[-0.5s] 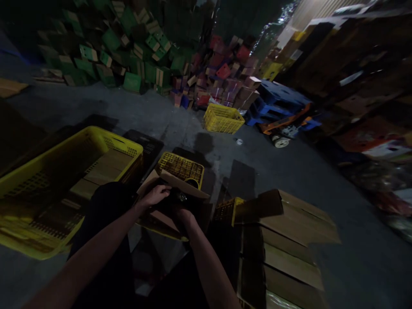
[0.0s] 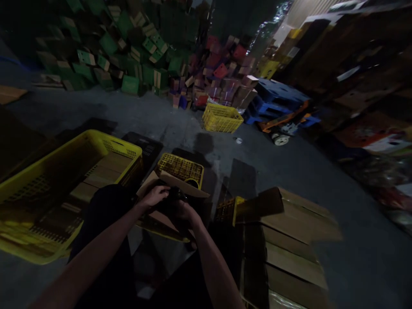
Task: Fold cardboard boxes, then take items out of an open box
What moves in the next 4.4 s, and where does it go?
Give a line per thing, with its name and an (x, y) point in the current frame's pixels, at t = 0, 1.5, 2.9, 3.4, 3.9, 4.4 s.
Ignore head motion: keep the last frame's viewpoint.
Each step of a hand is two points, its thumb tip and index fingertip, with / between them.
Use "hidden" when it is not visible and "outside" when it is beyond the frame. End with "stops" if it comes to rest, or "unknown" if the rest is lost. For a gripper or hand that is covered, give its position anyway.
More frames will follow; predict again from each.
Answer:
left hand: (169, 193)/(171, 188) (170, 193)/(172, 189) (169, 188)/(170, 186) (171, 185)/(172, 186) (173, 187)/(174, 188) (170, 182)/(170, 182)
right hand: (171, 212)/(169, 207) (187, 204)/(185, 203) (164, 202)/(166, 197) (184, 200)/(181, 195) (186, 196)/(186, 192) (187, 194)/(189, 192)

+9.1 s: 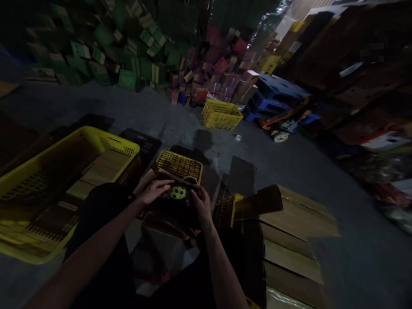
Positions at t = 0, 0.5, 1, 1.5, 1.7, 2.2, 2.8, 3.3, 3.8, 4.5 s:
left hand: (170, 186)/(173, 180) (170, 188)/(173, 182) (169, 181)/(169, 183) (168, 182)/(167, 183) (169, 180)/(168, 181) (173, 189)/(174, 182) (163, 186)/(165, 184) (162, 202)/(161, 206) (161, 203)/(164, 202) (166, 197)/(165, 190)
right hand: (191, 190)/(190, 186) (188, 192)/(187, 193) (188, 191)/(187, 195) (188, 192)/(190, 193) (189, 191)/(190, 193) (187, 192)/(188, 184) (189, 190)/(187, 195) (190, 194)/(188, 196) (189, 196)/(187, 197) (192, 196)/(189, 200)

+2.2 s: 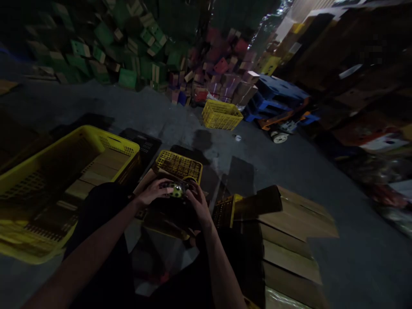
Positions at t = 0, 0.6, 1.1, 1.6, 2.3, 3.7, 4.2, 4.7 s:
left hand: (173, 189)/(174, 182) (163, 186)/(165, 184) (162, 202)/(161, 206) (161, 202)/(164, 202) (166, 197)/(165, 190) (171, 183)/(173, 180) (170, 181)/(170, 182) (168, 177)/(171, 181)
right hand: (187, 192)/(189, 184) (189, 190)/(187, 195) (190, 194)/(188, 196) (189, 196)/(187, 197) (192, 197)/(189, 200) (191, 189)/(189, 188) stops

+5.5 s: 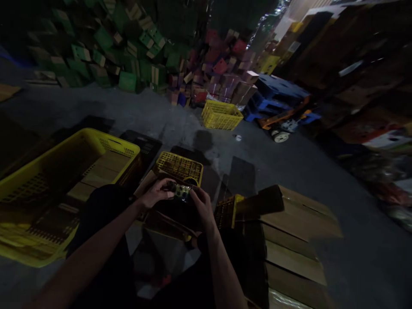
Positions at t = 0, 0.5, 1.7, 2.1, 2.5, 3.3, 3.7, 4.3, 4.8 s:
left hand: (174, 193)/(175, 183) (176, 192)/(177, 182) (175, 195)/(178, 182) (169, 181)/(175, 181) (174, 191)/(175, 179) (176, 200)/(177, 189) (175, 199)/(174, 185) (177, 198)/(179, 181) (172, 190)/(173, 178)
right hand: (192, 190)/(190, 187) (192, 191)/(190, 188) (190, 194)/(191, 189) (191, 193)/(191, 191) (192, 191)/(191, 184) (191, 192)/(189, 191) (190, 192)/(187, 184) (190, 193)/(190, 189) (191, 198)/(190, 193)

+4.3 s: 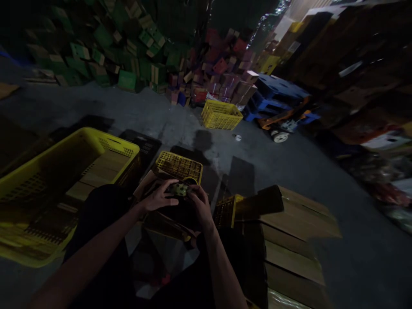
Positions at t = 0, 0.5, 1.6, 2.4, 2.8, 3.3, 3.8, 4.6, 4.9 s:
left hand: (176, 198)/(179, 181) (172, 190)/(172, 177) unknown
right hand: (190, 193)/(190, 189) (190, 199)/(190, 193) (180, 205)/(173, 195) (190, 191)/(191, 189) (189, 191)/(190, 190) (187, 192)/(191, 179) (180, 198)/(181, 187) (180, 197)/(185, 180) (181, 196)/(180, 185)

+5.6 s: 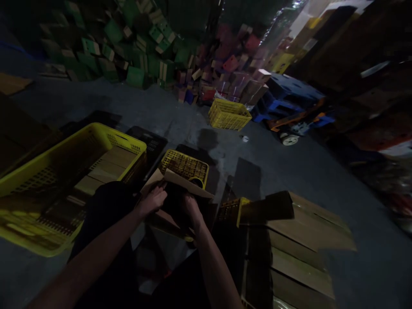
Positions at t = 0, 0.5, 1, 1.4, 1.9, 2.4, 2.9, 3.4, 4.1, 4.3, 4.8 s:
clear plastic pack with green label: hidden hidden hidden hidden hidden hidden hidden (186, 201) (184, 197) (188, 195) (186, 191)
left hand: (167, 200)/(171, 196) (181, 196)/(182, 184) (183, 198)/(188, 185) (183, 197)/(184, 185) (182, 192)/(181, 181) (179, 191)/(178, 179) (161, 196)/(169, 190) (182, 194)/(184, 190) (178, 185)/(179, 184) (181, 194)/(184, 177) (181, 193)/(183, 181)
right hand: (182, 200)/(177, 199) (193, 192)/(191, 188) (196, 192)/(194, 186) (193, 195)/(192, 187) (186, 198)/(187, 188) (189, 197)/(188, 189) (191, 220)/(183, 218) (195, 201)/(192, 195) (196, 195)/(196, 193) (198, 193)/(198, 195) (199, 195)/(197, 187)

